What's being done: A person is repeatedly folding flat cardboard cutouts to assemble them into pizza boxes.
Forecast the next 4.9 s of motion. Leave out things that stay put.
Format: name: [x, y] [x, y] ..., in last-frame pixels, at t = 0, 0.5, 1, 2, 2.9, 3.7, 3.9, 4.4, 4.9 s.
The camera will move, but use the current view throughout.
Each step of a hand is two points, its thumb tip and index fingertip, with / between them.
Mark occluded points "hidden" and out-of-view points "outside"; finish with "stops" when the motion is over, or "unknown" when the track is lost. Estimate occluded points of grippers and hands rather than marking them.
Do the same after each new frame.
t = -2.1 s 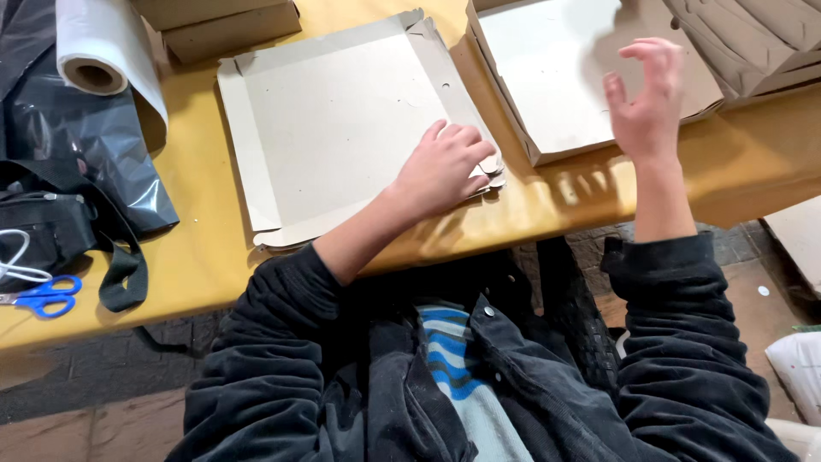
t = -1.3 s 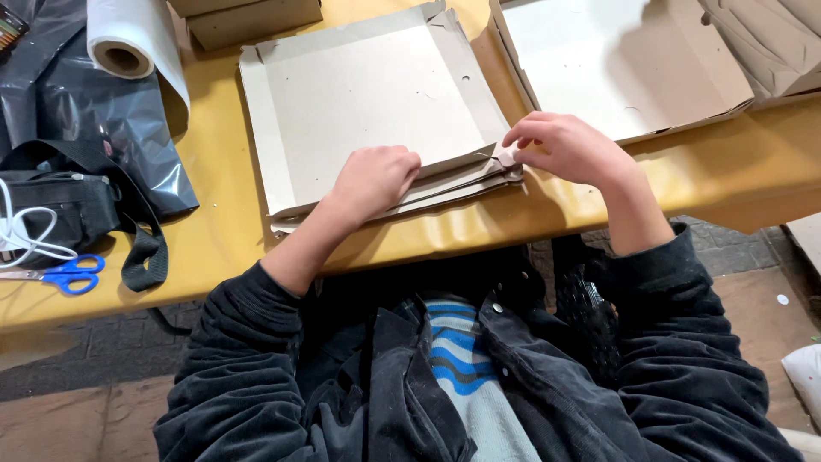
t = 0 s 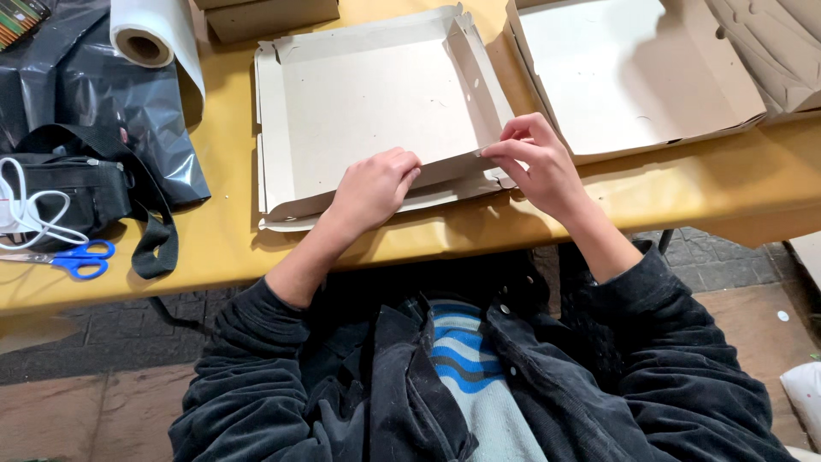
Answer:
left hand: [415, 173]/[412, 176] [377, 199]/[375, 190] [283, 217]/[279, 209] [313, 212]/[319, 207] [379, 223]/[381, 223] [404, 202]/[397, 195] [403, 199]/[397, 196] [392, 188]/[405, 186] [313, 177]/[318, 170]
right hand: [493, 153]/[488, 150] [502, 152]/[494, 146] [498, 149]/[491, 146] [450, 195]/[452, 181] [416, 219]/[418, 193] [419, 221]/[411, 214] [420, 225]/[409, 218] [399, 212]/[396, 198] [419, 232]/[424, 217]

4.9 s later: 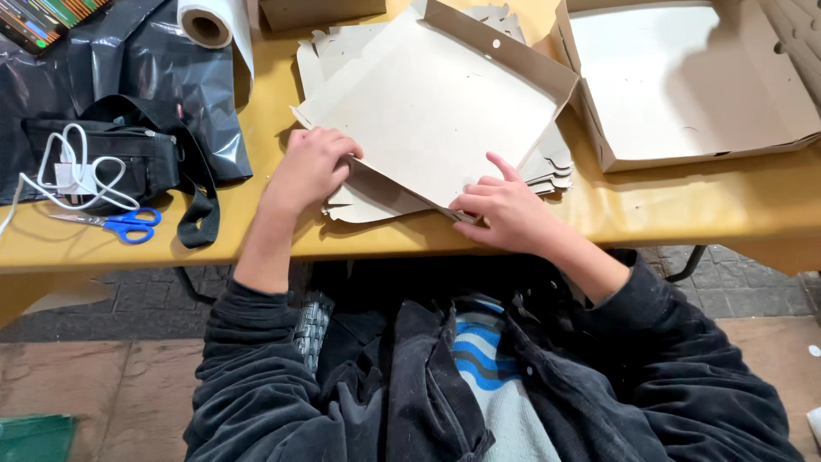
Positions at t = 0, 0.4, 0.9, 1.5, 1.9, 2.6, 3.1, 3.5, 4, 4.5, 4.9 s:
cardboard pizza box cutout: [439, 110] [450, 119] [435, 127] [449, 121] [447, 119] [446, 118] [439, 119] [424, 113] [436, 107] stops
left hand: [350, 166]/[355, 159] [323, 182]/[332, 182] [402, 232]/[406, 236] [419, 229]/[430, 211] [398, 198]/[404, 195] [412, 201]/[415, 197] [412, 198]/[402, 178] [394, 189]/[389, 181] [350, 187]/[355, 196] [428, 209]/[435, 202] [427, 205]/[446, 190]
right hand: [451, 227]/[457, 212] [534, 213]/[528, 207] [552, 177]/[542, 156] [435, 244]/[427, 228] [432, 234]/[428, 221] [430, 225]/[428, 212] [431, 233]/[438, 217] [487, 218]/[490, 209] [553, 153]/[559, 152] [504, 168]/[495, 135] [443, 228]/[432, 215]

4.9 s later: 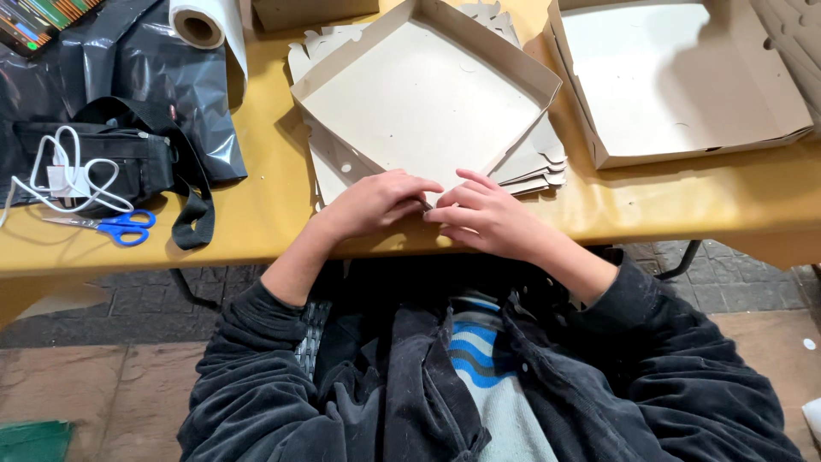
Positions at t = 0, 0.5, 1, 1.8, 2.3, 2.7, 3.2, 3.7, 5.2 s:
cardboard pizza box cutout: [426, 103] [426, 102] [428, 102] [490, 73] [601, 65] [726, 53] [745, 58] [726, 57] [589, 8]
left hand: [422, 206]/[441, 190] [418, 212]/[447, 182] [395, 197]/[404, 180] [421, 160]/[395, 155] [573, 157]/[559, 179] [630, 116]/[642, 135] [629, 129]/[633, 137] [647, 147]/[630, 142] [210, 76]/[206, 75]
right hand: [439, 229]/[428, 216] [427, 208]/[428, 201] [428, 217]/[431, 193] [610, 138]/[610, 126] [726, 123]/[727, 117] outside outside [818, 135]/outside [408, 168]/[384, 150]

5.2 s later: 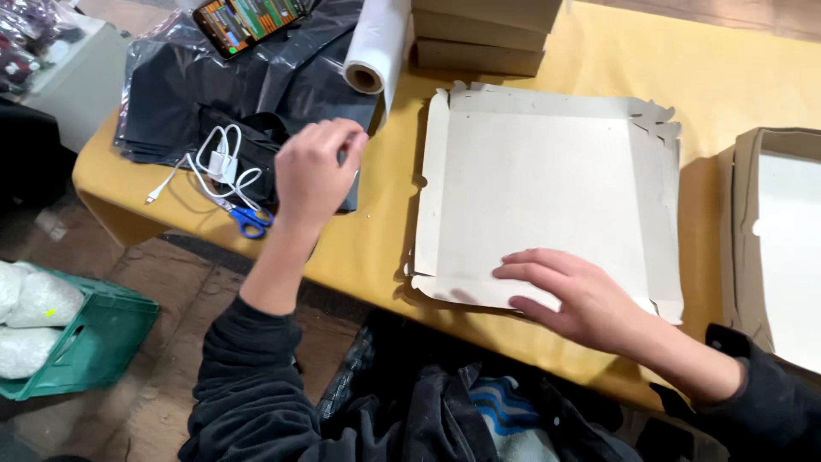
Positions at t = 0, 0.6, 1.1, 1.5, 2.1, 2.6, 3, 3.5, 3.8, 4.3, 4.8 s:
left hand: [365, 138]/[362, 134] [229, 71]/[222, 32] [227, 81]/[231, 19] [225, 78]/[227, 20] [228, 41]/[189, 3] [233, 40]/[196, 6] [228, 33]/[197, 7] [242, 14]/[199, 10] [246, 31]/[198, 10] [241, 53]/[201, 1] [238, 71]/[207, 2]
right hand: [511, 299]/[495, 272] [340, 216]/[324, 198] [335, 205]/[320, 188] [337, 204]/[322, 187] [347, 203]/[330, 183] [362, 210]/[345, 188] [359, 213]/[339, 191] [358, 216]/[339, 196] [361, 218]/[341, 197] [364, 225]/[344, 202] [366, 235]/[346, 210]

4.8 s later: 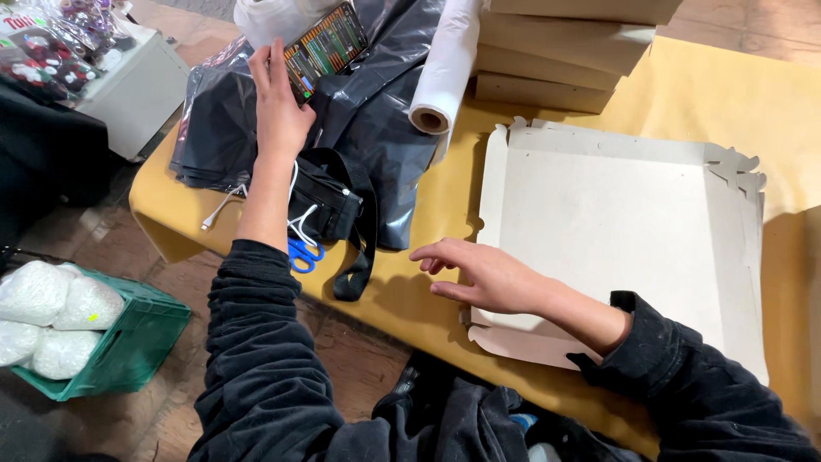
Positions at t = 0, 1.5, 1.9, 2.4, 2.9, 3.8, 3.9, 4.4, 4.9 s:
cardboard pizza box cutout: [618, 244] [618, 244] [618, 244] [618, 244] [610, 239] [665, 294] [664, 291] [653, 286] [669, 293]
black smartphone: [321, 51] [421, 286] [424, 287] [446, 333] stops
left hand: [303, 105]/[282, 40] [402, 322]/[381, 271] [408, 323]/[377, 279] [545, 362]/[550, 328] [573, 339]/[570, 331] [581, 359]/[576, 352] [579, 355]/[574, 349] [583, 360]/[577, 352] [585, 380]/[579, 370]
right hand: [435, 289]/[414, 260] [537, 363]/[528, 314] [561, 370]/[554, 324] [712, 359]/[716, 335] [758, 377]/[760, 356] outside outside [818, 445]/outside outside

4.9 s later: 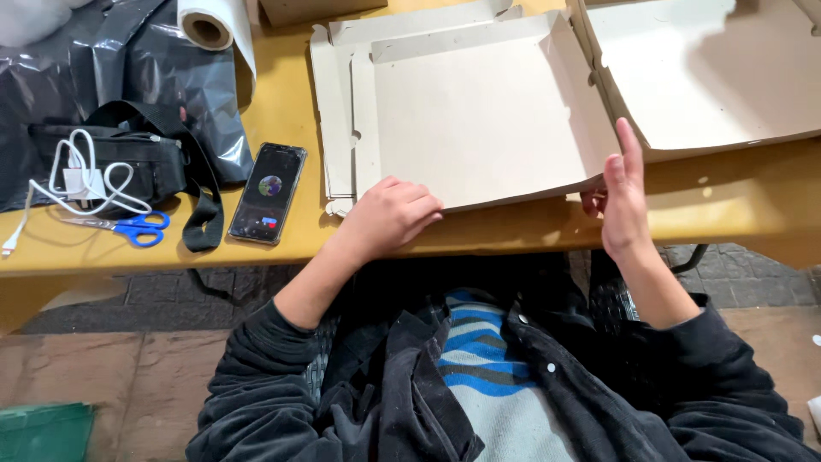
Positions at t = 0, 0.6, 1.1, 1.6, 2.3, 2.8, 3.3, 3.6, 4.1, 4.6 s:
cardboard pizza box cutout: [477, 118] [450, 134] [450, 117] [448, 109] [455, 110] [454, 112] [457, 118] [461, 105] stops
black smartphone: [268, 193] [268, 193] [268, 193] [268, 193] [268, 193] [268, 193] [268, 193] [268, 193] [273, 187] [282, 203]
left hand: [440, 214]/[435, 211] [401, 243]/[409, 249] [433, 234]/[444, 219] [442, 228]/[456, 211] [435, 233]/[467, 198] [418, 216]/[430, 195] [402, 207]/[405, 185] [330, 153]/[314, 131] [299, 160]/[262, 135] [307, 172]/[270, 162]
right hand: [623, 155]/[627, 123] [607, 155]/[612, 142] [504, 213]/[501, 191] [455, 229]/[448, 225] [439, 226]/[443, 215] [449, 229]/[457, 221] [499, 232]/[500, 221] [551, 194]/[540, 183] [552, 192]/[530, 170] [547, 191]/[524, 166]

